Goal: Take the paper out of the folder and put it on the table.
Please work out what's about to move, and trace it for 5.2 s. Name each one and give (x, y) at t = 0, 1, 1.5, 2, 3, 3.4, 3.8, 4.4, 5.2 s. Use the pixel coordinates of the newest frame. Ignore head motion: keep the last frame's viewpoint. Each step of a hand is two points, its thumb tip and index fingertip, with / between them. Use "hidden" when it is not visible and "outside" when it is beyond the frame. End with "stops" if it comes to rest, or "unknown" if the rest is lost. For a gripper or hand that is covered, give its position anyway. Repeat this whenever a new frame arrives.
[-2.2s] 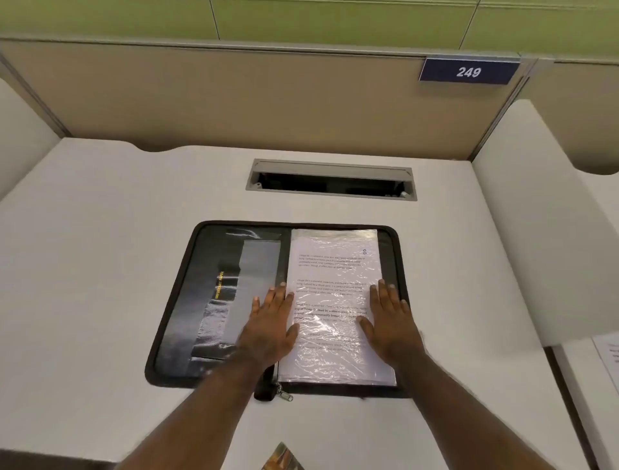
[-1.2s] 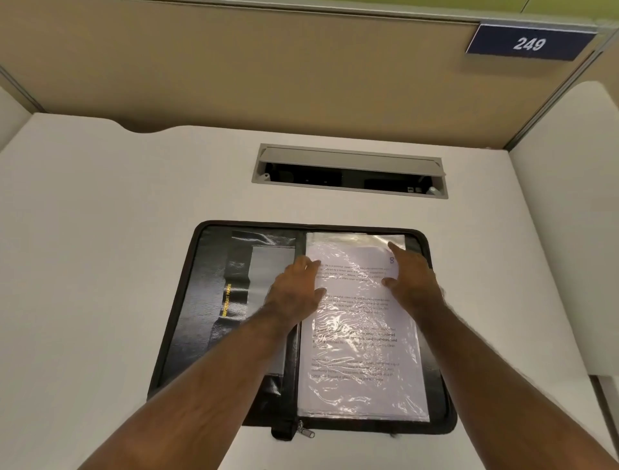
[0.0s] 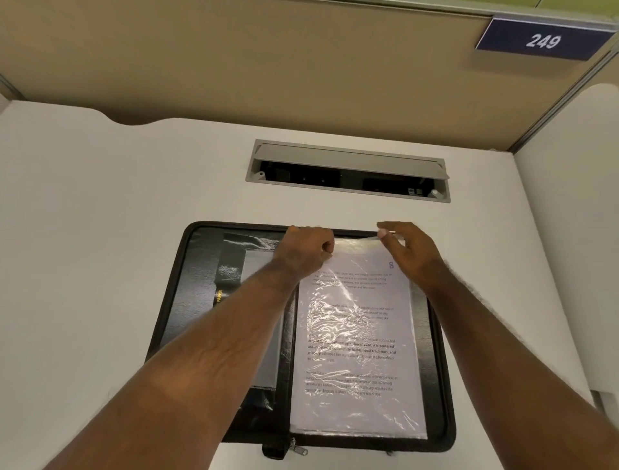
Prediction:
printed sheet marked 8: (358, 335) (356, 336) (357, 285) (360, 222) (290, 222) (128, 248) (97, 301) (102, 296) (102, 296)
clear plastic sleeve: (358, 331) (355, 333) (356, 334) (358, 335) (356, 337) (356, 337) (356, 337) (356, 337) (240, 326)
left hand: (330, 255)/(329, 249) (328, 255)/(336, 247) (329, 267)/(331, 252) (334, 298)/(326, 256) (228, 268)/(233, 261) (73, 309)/(77, 299) (30, 350)/(31, 344) (36, 320)/(13, 311) (202, 305)/(206, 297)
right hand: (383, 231)/(381, 223) (366, 258)/(370, 251) (369, 204)/(367, 203) (384, 149)/(383, 143) (372, 146)/(366, 152) (369, 268)/(363, 265) (369, 350)/(379, 316) (359, 404)/(395, 354) (310, 381)/(308, 347)

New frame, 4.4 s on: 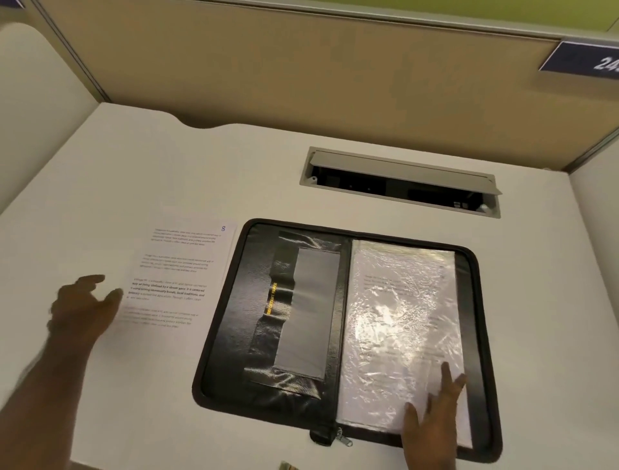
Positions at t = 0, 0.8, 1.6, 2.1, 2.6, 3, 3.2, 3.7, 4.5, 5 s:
printed sheet marked 4: (403, 337) (403, 337) (403, 337) (413, 341) (409, 340) (408, 339) (408, 340) (409, 340) (409, 273) (406, 158)
clear plastic sleeve: (403, 337) (294, 315) (288, 321) stops
left hand: (118, 293)/(100, 284) (264, 294)/(268, 287) (366, 264)/(373, 241) (394, 251)/(396, 246) (390, 252)/(394, 243) (384, 247)/(388, 248) (380, 244)/(387, 255) (396, 257)/(410, 256) (401, 197)/(400, 198) (372, 100)/(377, 100)
right hand: (405, 405)/(446, 359) (364, 373)/(364, 342) (445, 359)/(462, 347) (453, 367)/(458, 366) (451, 365)/(458, 364) (451, 362)/(458, 361) (451, 362)/(456, 360) (450, 355)/(454, 357) (448, 385)/(454, 370) (446, 371)/(451, 366)

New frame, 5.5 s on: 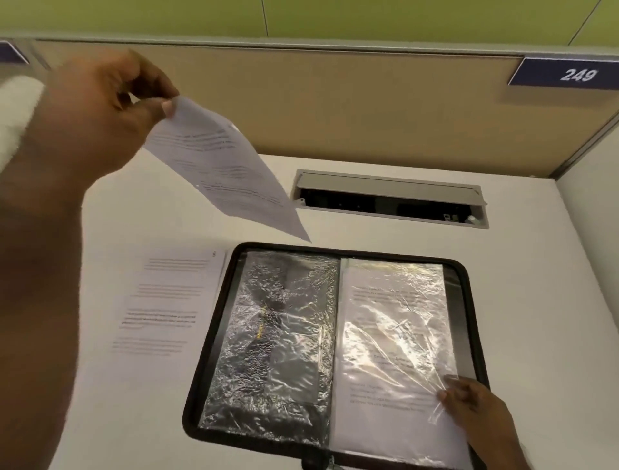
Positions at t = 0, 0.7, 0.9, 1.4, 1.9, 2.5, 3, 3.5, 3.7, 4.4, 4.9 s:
printed sheet marked 4: (222, 165) (136, 303) (151, 307) (164, 307) (160, 312) stops
clear plastic sleeve: (399, 354) (394, 355) (393, 352) (391, 350) (382, 348) (319, 347) (337, 350) (316, 348) (291, 347) (281, 383) (281, 383)
clear plastic sleeve: hidden hidden hidden hidden hidden (392, 352) (392, 352) (392, 352) (392, 352) (390, 356) (396, 381)
left hand: (175, 100)/(178, 101) (152, 220)/(158, 219) (164, 236)/(168, 237) (178, 239)/(184, 236) (265, 248)/(268, 236) (269, 298)/(269, 291) (349, 356)/(326, 324) (310, 347)/(304, 317) (275, 340)/(274, 314) outside/(321, 412) outside/(313, 426)
right hand: (437, 398)/(443, 385) (439, 396)/(443, 384) (435, 396)/(441, 383) (435, 392)/(441, 380) (426, 365)/(421, 367) (394, 398)/(418, 363) (371, 401)/(383, 360) (401, 408)/(419, 369) (399, 417)/(430, 373) (440, 402)/(459, 389) (440, 436)/(456, 422)

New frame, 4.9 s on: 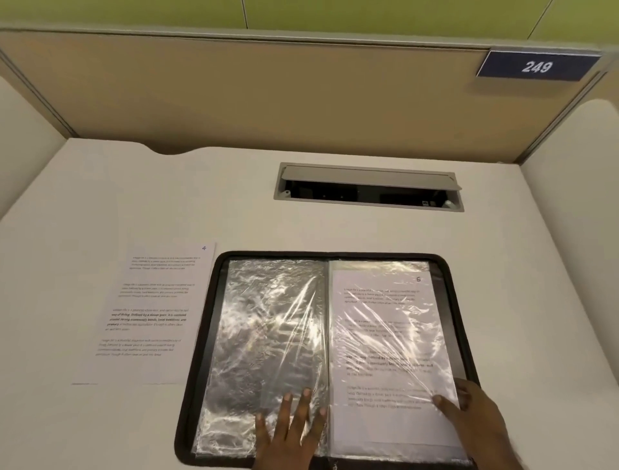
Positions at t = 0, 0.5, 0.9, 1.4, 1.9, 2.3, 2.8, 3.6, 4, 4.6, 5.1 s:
printed sheet marked 6: (390, 351) (393, 366) (392, 367) (392, 368) (391, 368) (392, 371) (391, 370) (378, 252) (306, 165) (87, 231) (139, 298)
clear plastic sleeve: (390, 354) (396, 368) (397, 366) (397, 366) (394, 366) (395, 367) (393, 364) (389, 361) stops
left hand: (326, 464)/(312, 408) (347, 334)/(349, 304) (369, 277)/(374, 275) (365, 277)/(362, 272) (352, 273)/(368, 276) (369, 285)/(375, 280) (368, 286)/(368, 283) (348, 186)/(352, 186) (242, 113)/(244, 109) (43, 140)/(48, 141) (148, 226)/(149, 227)
right hand: (431, 403)/(445, 388) (438, 401)/(448, 402) (443, 410)/(447, 410) (441, 403)/(445, 401) (442, 406)/(446, 408) (441, 408)/(445, 407) (443, 409)/(446, 406) (438, 408)/(443, 400) (439, 409)/(442, 399) (440, 410)/(440, 400) (445, 412)/(444, 404)

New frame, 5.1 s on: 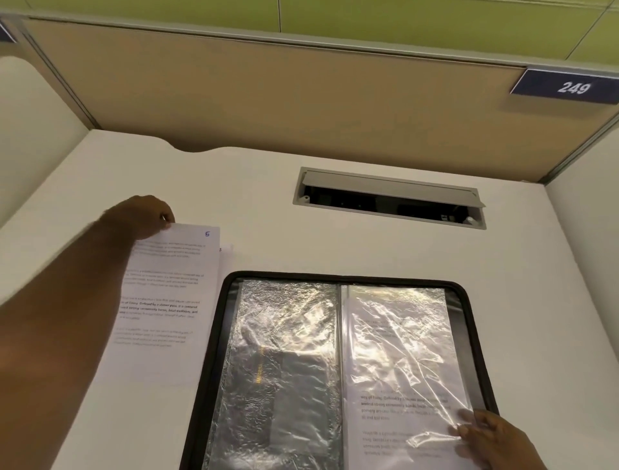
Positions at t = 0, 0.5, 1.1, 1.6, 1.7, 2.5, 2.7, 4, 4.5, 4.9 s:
printed sheet marked 6: (160, 298) (188, 310) stops
printed sheet marked 10: (408, 386) (408, 386) (408, 386) (408, 386) (408, 386) (420, 397) (417, 395) (412, 389) (414, 392) (415, 394)
clear plastic sleeve: (408, 378) (408, 381) (319, 374) (270, 378) (272, 377) (281, 377) stops
left hand: (168, 224)/(169, 224) (181, 234)/(181, 223) (351, 355)/(335, 319) (230, 344)/(243, 340) (228, 339)/(231, 325) (372, 305)/(380, 282) (395, 291)/(403, 271) (382, 287)/(384, 283) (377, 292)/(398, 289) (395, 302)/(399, 301)
right hand: (465, 438)/(463, 429) (454, 422)/(456, 422) (316, 418)/(301, 423) (401, 437)/(438, 398) (400, 440)/(444, 398) (468, 413)/(475, 409) (469, 420)/(475, 415) (467, 409)/(470, 405) (461, 413)/(466, 406) (464, 416)/(468, 409)

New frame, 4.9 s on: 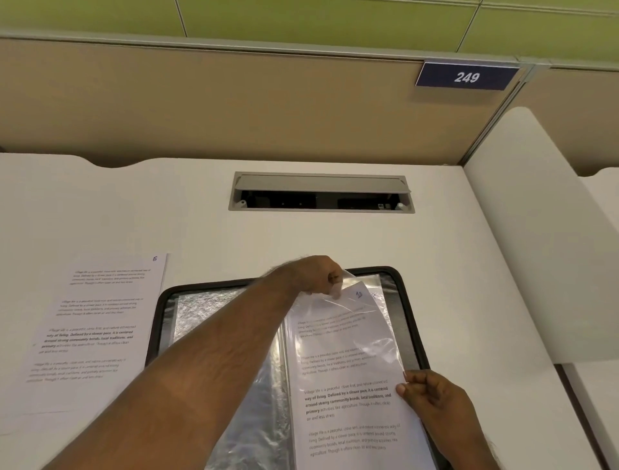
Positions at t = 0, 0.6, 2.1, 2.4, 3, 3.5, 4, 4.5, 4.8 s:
printed sheet marked 10: (350, 380) (338, 313) (4, 298) (66, 332) (84, 336) stops
clear plastic sleeve: (350, 374) (349, 371) (350, 365) (349, 364) (350, 368) (350, 368) (272, 381) (225, 390) (226, 391)
left hand: (331, 294)/(334, 292) (321, 237)/(329, 233) outside/(6, 192) (78, 241)/(81, 240) (113, 250)/(121, 240) (189, 303)/(196, 293) (253, 363)/(260, 356) (165, 389)/(161, 374) (191, 351)/(190, 329)
right hand: (397, 391)/(401, 384) (400, 400)/(404, 391) (398, 398)/(402, 386) (398, 403)/(401, 386) (366, 417)/(389, 394) (361, 431)/(380, 374) (323, 424)/(324, 380) (338, 432)/(391, 383) (391, 394)/(402, 372)

